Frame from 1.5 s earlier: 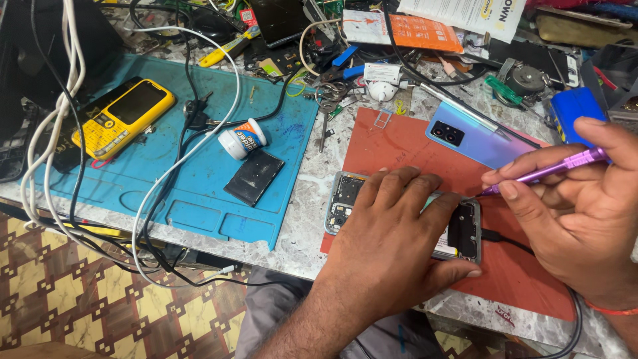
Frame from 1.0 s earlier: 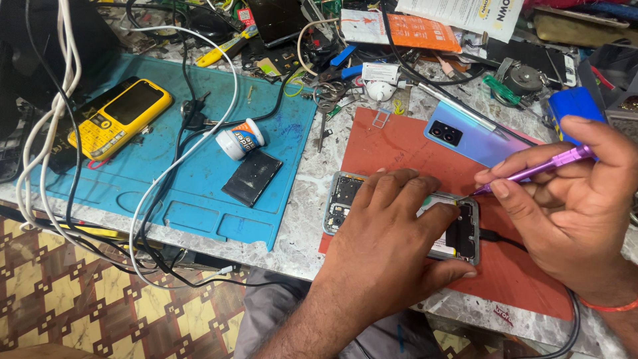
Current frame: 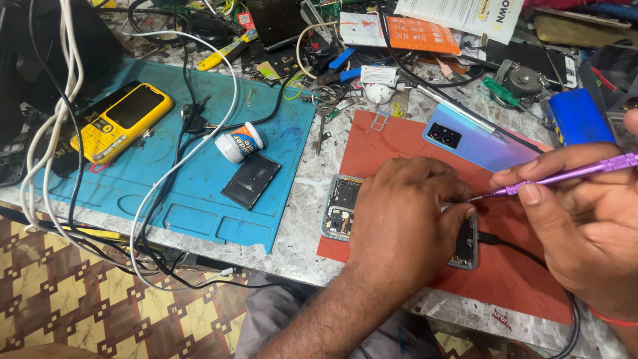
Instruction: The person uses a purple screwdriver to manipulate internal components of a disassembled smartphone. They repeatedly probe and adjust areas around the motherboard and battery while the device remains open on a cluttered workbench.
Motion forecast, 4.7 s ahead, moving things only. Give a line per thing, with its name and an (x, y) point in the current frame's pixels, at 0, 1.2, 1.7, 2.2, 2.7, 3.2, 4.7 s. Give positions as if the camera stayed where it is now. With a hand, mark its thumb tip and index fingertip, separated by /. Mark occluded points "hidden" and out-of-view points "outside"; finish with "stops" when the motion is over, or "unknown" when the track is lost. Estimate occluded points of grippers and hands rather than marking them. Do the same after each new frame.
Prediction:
purple precision screwdriver: (560, 178) (559, 190) (548, 180) (526, 186) (502, 165) (518, 166) (364, 123)
left hand: (469, 213)/(464, 198) (465, 215)/(458, 200) (475, 243)/(462, 185) (473, 242)/(461, 184) (479, 314)/(468, 272) (476, 315)/(456, 299) (477, 308)/(457, 293)
right hand: (532, 183)/(525, 221) (522, 195)/(529, 181) (512, 187)/(582, 123) (481, 198)/(536, 137) (480, 182)/(501, 120) (478, 179)/(544, 115) (348, 139)/(358, 130)

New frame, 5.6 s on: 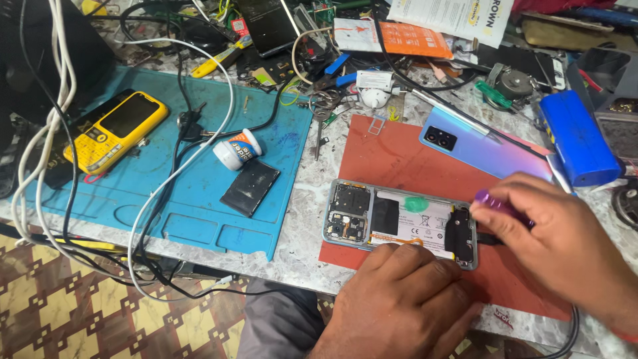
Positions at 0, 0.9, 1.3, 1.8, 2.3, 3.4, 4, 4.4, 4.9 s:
purple precision screwdriver: (498, 206) (495, 222) (507, 218) (558, 199) (551, 204) (511, 198) (517, 192) (526, 189) (423, 134)
right hand: (482, 214)/(483, 207) (483, 233)/(480, 220) (493, 222)/(482, 213) (536, 205)/(530, 192) (534, 214)/(590, 150) (495, 209)/(528, 153) (493, 209)/(531, 144) (493, 204)/(552, 142) (430, 157)/(416, 130)

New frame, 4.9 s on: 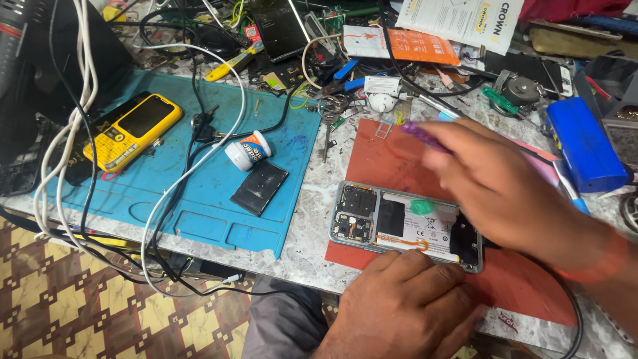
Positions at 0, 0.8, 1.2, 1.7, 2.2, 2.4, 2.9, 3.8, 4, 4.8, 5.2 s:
purple precision screwdriver: (429, 139) (366, 126) (497, 206) (472, 241) (511, 225) (582, 228) (553, 232) (522, 217) (532, 210) (522, 210) (524, 213)
right hand: (436, 161)/(422, 134) (360, 136)/(367, 130) (479, 218)/(485, 213) (480, 258)/(480, 237) (510, 247)/(495, 236) (526, 237)/(520, 226) (525, 237)/(523, 225) (510, 236)/(545, 178) (495, 221)/(554, 162) (497, 223)/(543, 166) (497, 220)/(550, 159)

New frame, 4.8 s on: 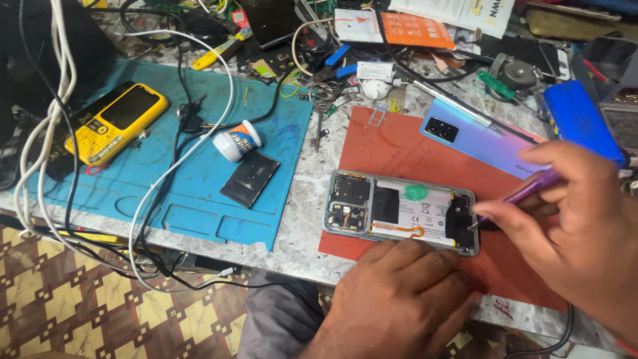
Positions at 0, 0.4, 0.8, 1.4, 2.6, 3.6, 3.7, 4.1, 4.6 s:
purple precision screwdriver: (518, 196) (520, 199) (519, 196) (517, 195) (525, 168) (509, 157) (506, 147) (388, 113) (367, 112)
left hand: (470, 307)/(456, 290) (472, 306)/(458, 288) (477, 301)/(467, 264) (477, 299)/(464, 258) (477, 302)/(463, 264) (478, 303)/(465, 266) (480, 302)/(467, 270) (479, 315)/(456, 299) (475, 315)/(453, 302)
right hand: (493, 210)/(540, 152) (493, 207)/(547, 143) (502, 208)/(541, 149) (494, 217)/(538, 148) (501, 186)/(554, 120) (488, 177)/(529, 99) (486, 168)/(539, 76) (375, 130)/(379, 118) (366, 126)/(377, 118)

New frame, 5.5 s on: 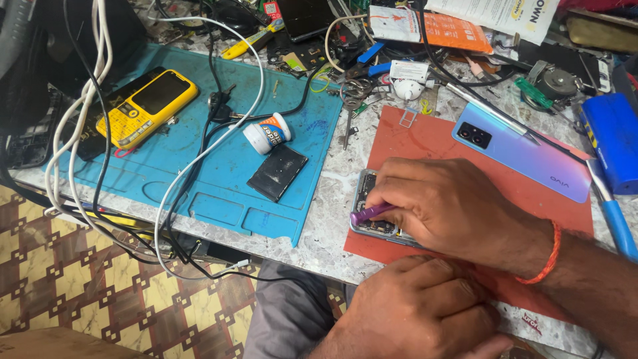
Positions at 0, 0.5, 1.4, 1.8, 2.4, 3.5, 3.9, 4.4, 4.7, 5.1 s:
purple precision screwdriver: (373, 212) (403, 168) (422, 177) (406, 186) (411, 185) (447, 147) (451, 150) (453, 156) (453, 160) (453, 164)
left hand: (490, 339)/(474, 315) (498, 338)/(475, 316) (499, 332)/(467, 314) (497, 333)/(467, 318) (497, 335)/(467, 318) (380, 215)/(373, 187) (378, 207)/(372, 197) stops
right hand: (380, 222)/(378, 205) (409, 188)/(392, 183) (403, 201)/(424, 131) (403, 207)/(404, 152) (408, 208)/(411, 149) (432, 165)/(472, 85) (428, 168)/(476, 92) (427, 174)/(481, 96) (427, 177)/(479, 101) (424, 184)/(481, 110)

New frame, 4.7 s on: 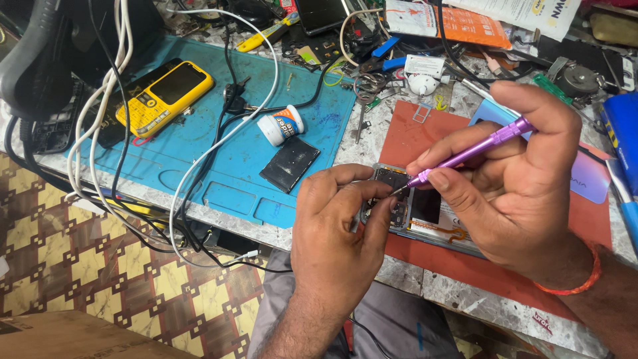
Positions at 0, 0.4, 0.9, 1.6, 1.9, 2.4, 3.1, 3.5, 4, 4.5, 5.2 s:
purple precision screwdriver: (467, 156) (466, 160) (442, 171) (415, 182) (413, 170) (402, 176) (406, 162) (367, 165) (356, 175) (384, 152) (542, 265)
left hand: (387, 203)/(383, 193) (391, 202)/(382, 192) (331, 235)/(350, 227) (355, 247)/(367, 240) (409, 272)/(416, 251) (409, 274)/(412, 252) (406, 271)/(411, 251) (413, 271)/(429, 245) (412, 273)/(426, 248) (411, 273)/(424, 249) (406, 277)/(418, 255)
right hand: (439, 173)/(495, 96) (436, 179)/(498, 105) (424, 192)/(458, 125) (389, 211)/(407, 147) (384, 197)/(391, 134) (393, 193)/(389, 139) (392, 188)/(402, 104) (363, 182)/(367, 170) (363, 187)/(371, 181) (387, 169)/(389, 163) (531, 266)/(526, 254)

